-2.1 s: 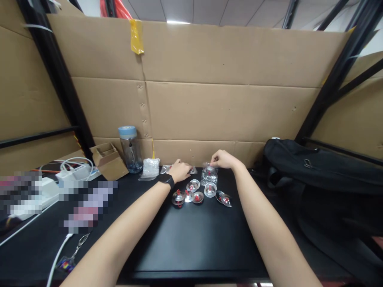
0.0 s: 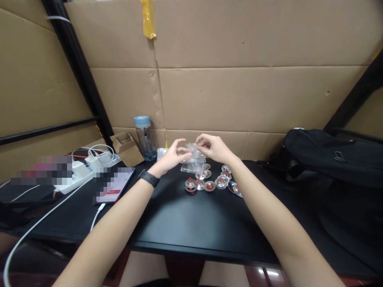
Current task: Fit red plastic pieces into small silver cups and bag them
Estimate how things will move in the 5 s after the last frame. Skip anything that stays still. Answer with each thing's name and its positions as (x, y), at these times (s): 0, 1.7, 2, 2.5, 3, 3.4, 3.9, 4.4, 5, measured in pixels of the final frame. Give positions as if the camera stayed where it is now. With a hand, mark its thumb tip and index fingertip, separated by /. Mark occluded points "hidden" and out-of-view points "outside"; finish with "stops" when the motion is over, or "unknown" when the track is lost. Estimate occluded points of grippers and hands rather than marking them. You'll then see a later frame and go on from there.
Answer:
small clear plastic bag: hidden (223, 162) (226, 166) (224, 171) (226, 175) (225, 176) (225, 170) (234, 166) (239, 161)
small clear plastic bag: hidden (192, 158) (191, 157) (181, 178) (184, 175) (181, 173) (186, 166) (191, 159) (178, 159)
left hand: (190, 151)/(187, 141) (190, 157)/(190, 159) (189, 153)/(190, 155) (190, 172)/(189, 168) (181, 180)/(179, 180) (179, 179)/(176, 180) (182, 156)/(179, 157) (186, 150)/(184, 151) (176, 143)/(178, 145)
right hand: (197, 149)/(195, 145) (228, 158)/(226, 154) (231, 162)/(229, 157) (229, 168)/(227, 163) (228, 172)/(226, 167) (227, 173)/(226, 167) (227, 163)/(226, 159) (233, 157)/(233, 154) (237, 149)/(238, 146)

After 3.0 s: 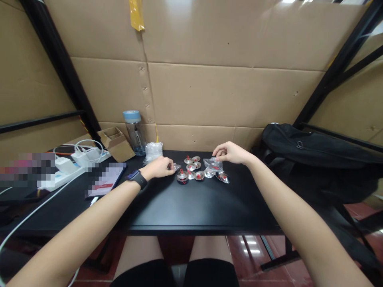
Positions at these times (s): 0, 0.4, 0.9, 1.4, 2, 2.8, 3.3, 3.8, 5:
small clear plastic bag: (213, 164) (213, 165) (213, 160) (220, 157) (225, 152) (215, 157) (215, 160) (209, 161) (203, 154)
small clear plastic bag: (175, 167) (173, 166) (177, 159) (182, 152) (170, 152) (152, 160) hidden hidden hidden
left hand: (173, 171)/(171, 172) (171, 171)/(168, 172) (173, 149)/(170, 150) (178, 143)/(176, 144) (167, 137)/(169, 138) (154, 147)/(155, 145) (157, 161)/(159, 156) (184, 160)/(185, 153) (200, 164)/(198, 156)
right hand: (215, 162)/(214, 158) (214, 163)/(213, 158) (215, 153)/(213, 150) (219, 148)/(219, 146) (223, 141)/(224, 139) (214, 148)/(214, 150) (215, 151)/(214, 153) (210, 153)/(211, 153) (207, 152)/(210, 153)

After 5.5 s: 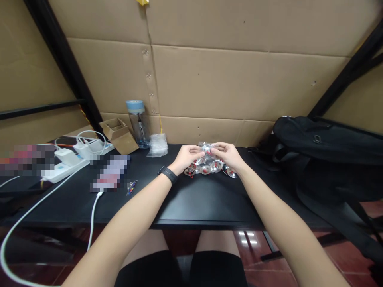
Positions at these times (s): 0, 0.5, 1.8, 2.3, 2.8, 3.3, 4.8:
small silver cup: hidden hidden hidden (193, 167) (194, 158) (197, 159) (216, 149)
left hand: (207, 154)/(204, 151) (206, 153)/(205, 148) (170, 165)/(173, 160) (187, 162)/(189, 164) (189, 153)/(192, 153) (195, 159)/(196, 159) (181, 154)/(181, 156)
right hand: (212, 150)/(211, 148) (216, 144)/(216, 146) (204, 162)/(201, 158) (190, 172)/(189, 162) (197, 159)/(195, 164) (200, 156)/(199, 159) (213, 155)/(212, 144)

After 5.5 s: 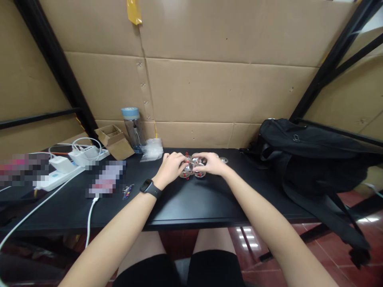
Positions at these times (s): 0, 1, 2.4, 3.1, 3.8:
small silver cup: (193, 162) (226, 149) (222, 160) stops
small silver cup: hidden hidden hidden (193, 166) (190, 159)
red plastic piece: (188, 162) (173, 162) hidden hidden hidden
left hand: (188, 164)/(187, 164) (172, 162)/(170, 164) (178, 163)/(181, 161) (189, 164)/(191, 165) (189, 160)/(187, 161)
right hand: (195, 170)/(192, 158) (219, 153)/(222, 148) (219, 162)/(221, 158) (189, 174)/(187, 169) (190, 160)/(194, 162)

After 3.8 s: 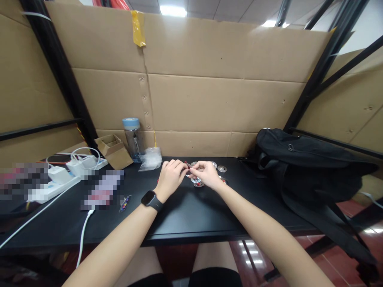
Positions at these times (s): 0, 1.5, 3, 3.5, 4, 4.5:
small silver cup: (189, 168) (188, 171) (223, 169) (223, 169) (223, 169) hidden
small silver cup: hidden hidden (196, 177) (189, 170) (189, 171) (216, 159)
red plastic piece: hidden (187, 171) (170, 172) hidden hidden hidden
red plastic piece: hidden hidden hidden hidden (187, 171) (169, 172)
left hand: (187, 170)/(186, 171) (190, 173)/(189, 176) (169, 168)/(169, 170) (189, 174)/(187, 173) (188, 170)/(189, 171) (169, 165)/(168, 166)
right hand: (188, 170)/(192, 172) (191, 173)/(191, 172) (196, 179)/(196, 175) (188, 172)/(189, 172) (192, 173)/(192, 168) (213, 165)/(213, 158)

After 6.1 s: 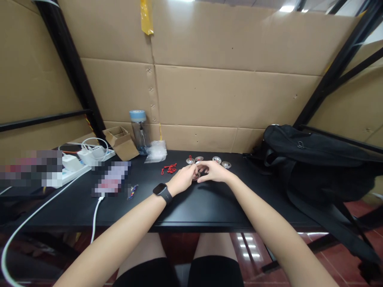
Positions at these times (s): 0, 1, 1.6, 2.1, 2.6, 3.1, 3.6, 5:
small silver cup: (198, 172) (226, 161) (227, 165) (227, 165) (227, 165) (227, 165) (227, 165) hidden
small silver cup: hidden (194, 169) (194, 163) (165, 187) (187, 174) (190, 162) (225, 155) (228, 165)
red plastic piece: hidden hidden hidden hidden hidden (188, 162) (174, 164) hidden
left hand: (193, 175)/(197, 175) (193, 170)/(196, 174) (192, 163)/(195, 159) (167, 152)/(169, 147) (176, 160)/(178, 160) (189, 165)/(189, 165) (172, 165)/(171, 166) (191, 173)/(191, 174)
right hand: (199, 183)/(195, 170) (223, 166)/(223, 161) (197, 173)/(197, 168) (178, 191)/(167, 183) (187, 172)/(184, 175) (191, 168)/(189, 161) (223, 159)/(223, 154) (197, 167)/(196, 166)

